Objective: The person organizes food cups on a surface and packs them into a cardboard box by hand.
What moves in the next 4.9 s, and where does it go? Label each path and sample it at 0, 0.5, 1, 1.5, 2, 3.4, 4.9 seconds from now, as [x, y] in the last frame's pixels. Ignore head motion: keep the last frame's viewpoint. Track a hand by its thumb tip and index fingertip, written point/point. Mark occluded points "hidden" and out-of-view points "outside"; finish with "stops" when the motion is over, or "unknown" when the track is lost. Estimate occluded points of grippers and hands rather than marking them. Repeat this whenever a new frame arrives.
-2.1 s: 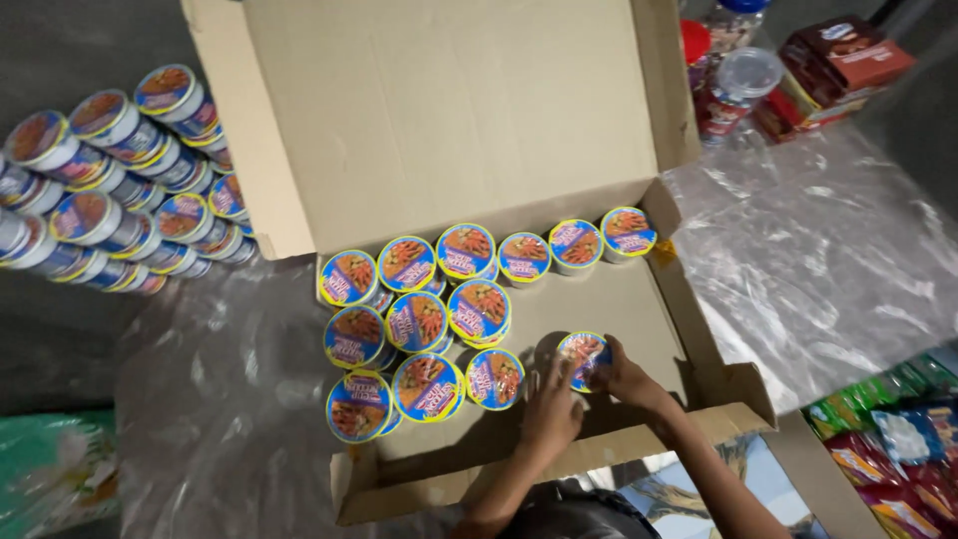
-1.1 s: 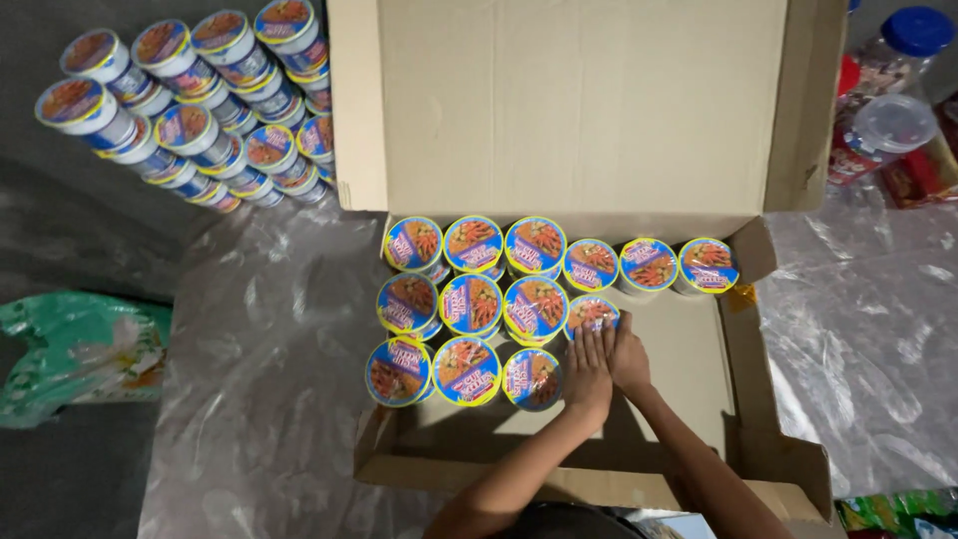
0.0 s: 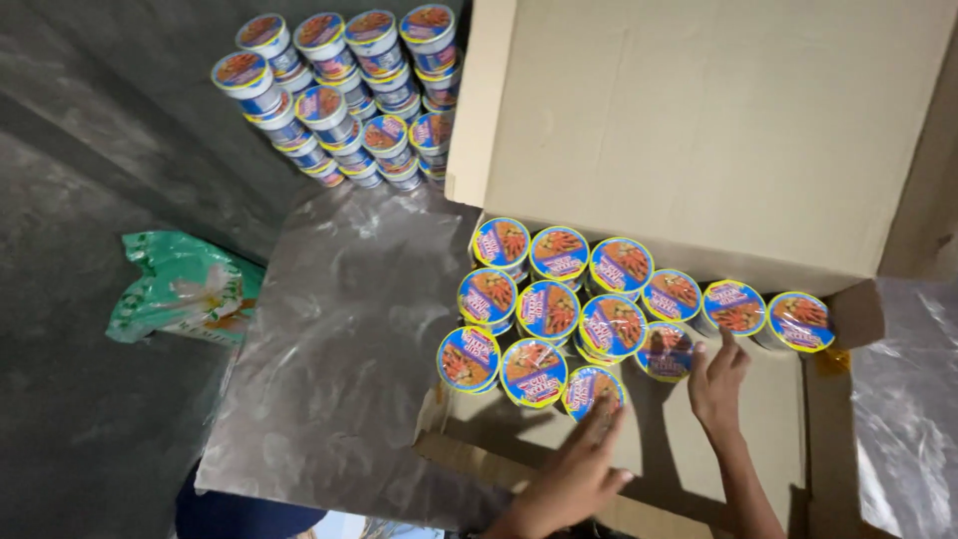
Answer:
blue-lidded noodle cup: [433, 132] [433, 132] [433, 132] [433, 132] [441, 116] [733, 419] [745, 381]
left hand: [630, 478]/[619, 406] [514, 424]/[495, 371] [421, 332]/[405, 292] [426, 187]/[425, 170] [444, 161]/[438, 148] [703, 447]/[702, 394] [700, 408]/[715, 360]
right hand: [696, 350]/[723, 330] [595, 372]/[613, 339] [416, 298]/[418, 267] [436, 197]/[439, 183] [472, 141]/[480, 152] [731, 438]/[771, 423] [746, 389]/[757, 399]

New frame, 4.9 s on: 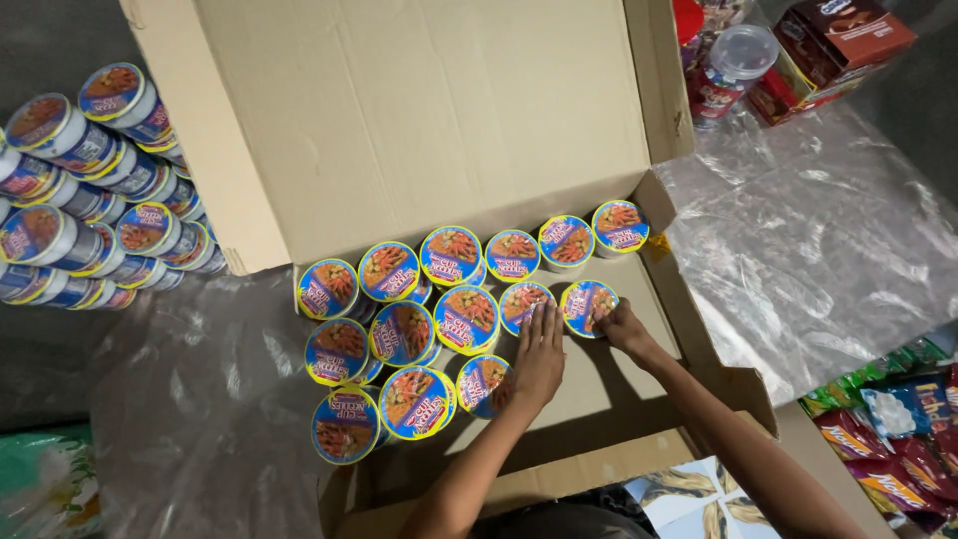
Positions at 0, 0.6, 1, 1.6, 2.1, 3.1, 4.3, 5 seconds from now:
blue-lidded noodle cup: [588, 308] [579, 292] [576, 287] [572, 300] stops
blue-lidded noodle cup: [31, 235] [31, 235] [31, 235] [31, 235] [31, 235] [91, 257] [483, 407] [621, 356]
left hand: [565, 352]/[556, 308] [554, 346]/[556, 303] [560, 371]/[566, 321] [391, 464]/[360, 421] [183, 414]/[144, 396] [97, 277]/[88, 269] [477, 409]/[462, 393] [609, 392]/[589, 343]
right hand: [596, 311]/[608, 312] [585, 297]/[598, 296] [583, 290]/[602, 276] [399, 381]/[399, 335] [190, 402]/[171, 365] [152, 254]/[179, 236] [510, 407]/[542, 355] [624, 371]/[650, 325]

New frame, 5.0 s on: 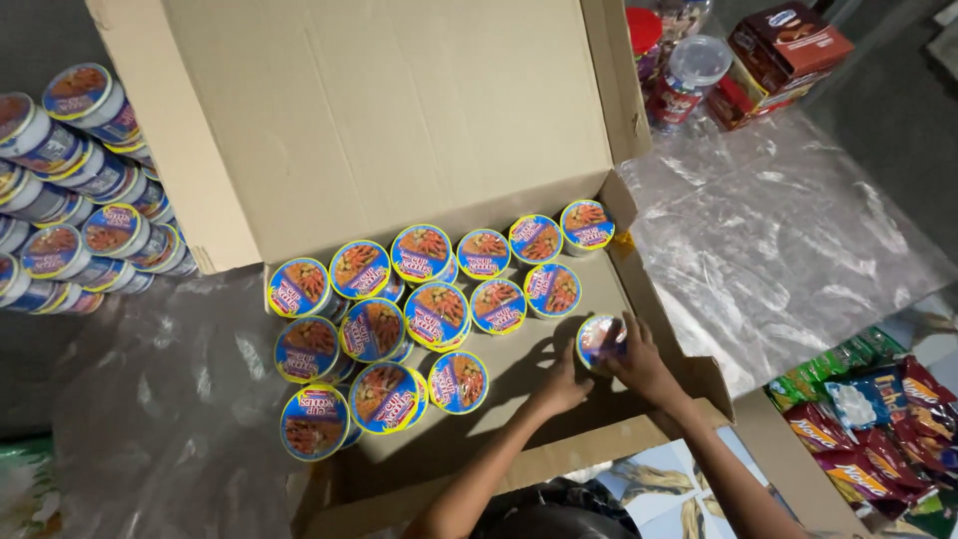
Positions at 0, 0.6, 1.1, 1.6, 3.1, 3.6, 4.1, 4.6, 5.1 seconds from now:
blue-lidded noodle cup: [602, 343] [608, 333] [606, 298] [602, 275] [613, 271] stops
blue-lidded noodle cup: [112, 229] [112, 229] [112, 229] [112, 229] [112, 229] [112, 229] [186, 228] [153, 266] [252, 463]
left hand: [592, 379]/[572, 333] [564, 340]/[569, 295] [561, 336]/[577, 296] [568, 337]/[580, 296] [170, 471]/[126, 444] [170, 307]/[141, 288] [193, 254]/[166, 248] [163, 306]/[163, 293] [290, 496]/[268, 472]
right hand: [605, 360]/[628, 315] [602, 363]/[617, 307] [606, 326]/[609, 280] [599, 299]/[596, 264] [250, 417]/[222, 371] [192, 297]/[170, 264] [244, 220]/[261, 211] [194, 259]/[204, 239] [264, 457]/[280, 409]

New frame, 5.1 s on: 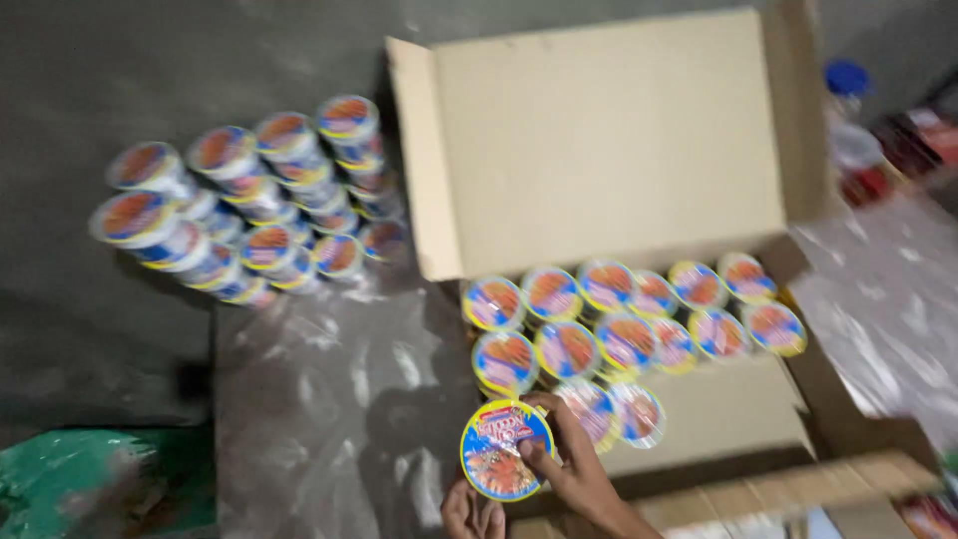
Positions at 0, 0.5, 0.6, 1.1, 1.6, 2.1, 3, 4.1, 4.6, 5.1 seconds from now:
blue-lidded noodle cup: [506, 449] [733, 429] [754, 418] [733, 408] [710, 404] [693, 398] [681, 392] [689, 388] stops
left hand: [484, 498]/[460, 471] [701, 460]/[661, 420] [729, 448]/[690, 409] [724, 432]/[690, 404] [639, 432]/[625, 394] [637, 433]/[638, 390] [640, 423]/[643, 390] [706, 500]/[689, 449] [583, 464]/[573, 432] [396, 422]/[390, 396]
right hand: [522, 444]/[525, 403] [731, 440]/[738, 407] [748, 430]/[756, 404] [737, 420]/[740, 395] [719, 414]/[712, 386] [695, 404]/[688, 392] [681, 396]/[675, 383] [691, 392]/[688, 369] unknown

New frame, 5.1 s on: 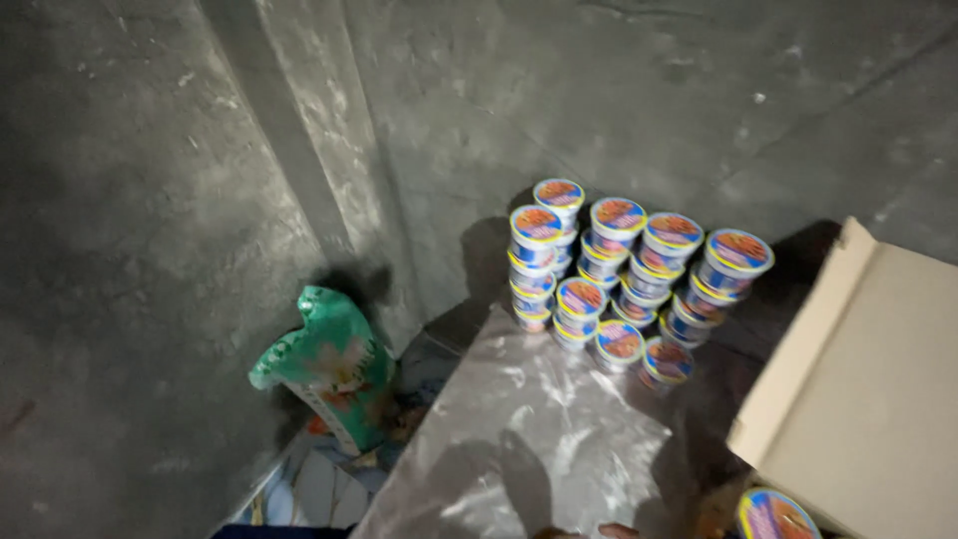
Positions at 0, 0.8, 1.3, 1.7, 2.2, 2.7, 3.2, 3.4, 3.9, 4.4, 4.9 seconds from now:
blue-lidded noodle cup: [536, 225] [524, 224] [540, 238] [616, 344] outside outside outside outside outside outside outside
left hand: [574, 510]/[582, 483] [516, 268]/[503, 251] [535, 271]/[517, 249] [609, 361]/[584, 326] outside outside outside outside outside outside outside
right hand: [621, 499]/[619, 488] [560, 252]/[562, 249] [565, 270]/[574, 262] [606, 382]/[641, 375] outside outside outside outside outside outside outside

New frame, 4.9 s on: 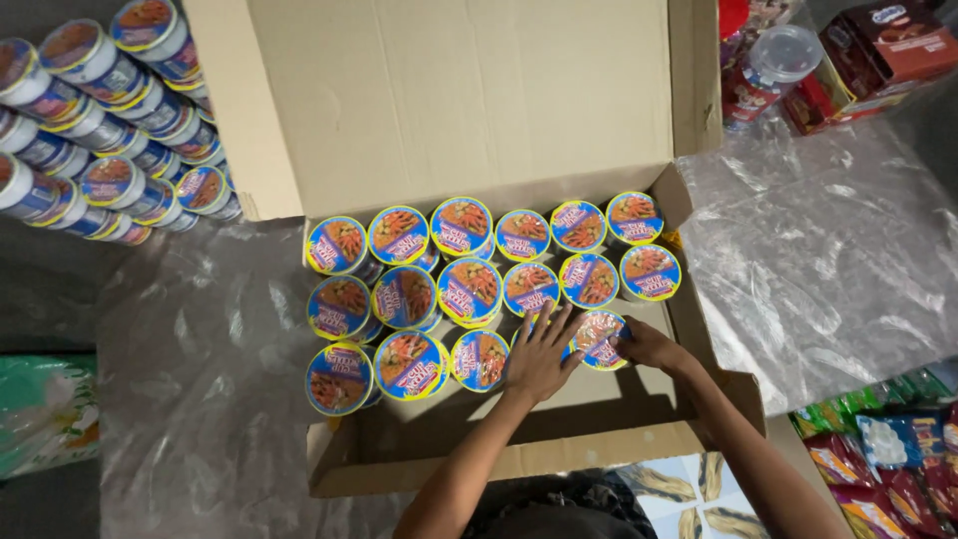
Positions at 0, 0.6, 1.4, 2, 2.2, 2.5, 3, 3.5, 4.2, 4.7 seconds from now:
blue-lidded noodle cup: [144, 22] [144, 22] [144, 22] [144, 22] [144, 22] [144, 22] [155, 59] [199, 246] [519, 404] [674, 376]
left hand: [583, 356]/[581, 314] [534, 442]/[531, 391] [246, 441]/[227, 424] [296, 372]/[290, 353] [242, 289]/[227, 263] [212, 126]/[202, 108] [164, 102]/[150, 80] [207, 268]/[188, 258] [507, 425]/[484, 371] [647, 406]/[634, 388]
right hand: [608, 341]/[611, 336] [612, 347]/[615, 329] [354, 352]/[344, 316] [315, 318]/[300, 291] [266, 255]/[262, 217] [218, 71]/[237, 35] [188, 66]/[204, 21] [235, 277]/[243, 217] [501, 437]/[554, 377] [648, 408]/[676, 345]

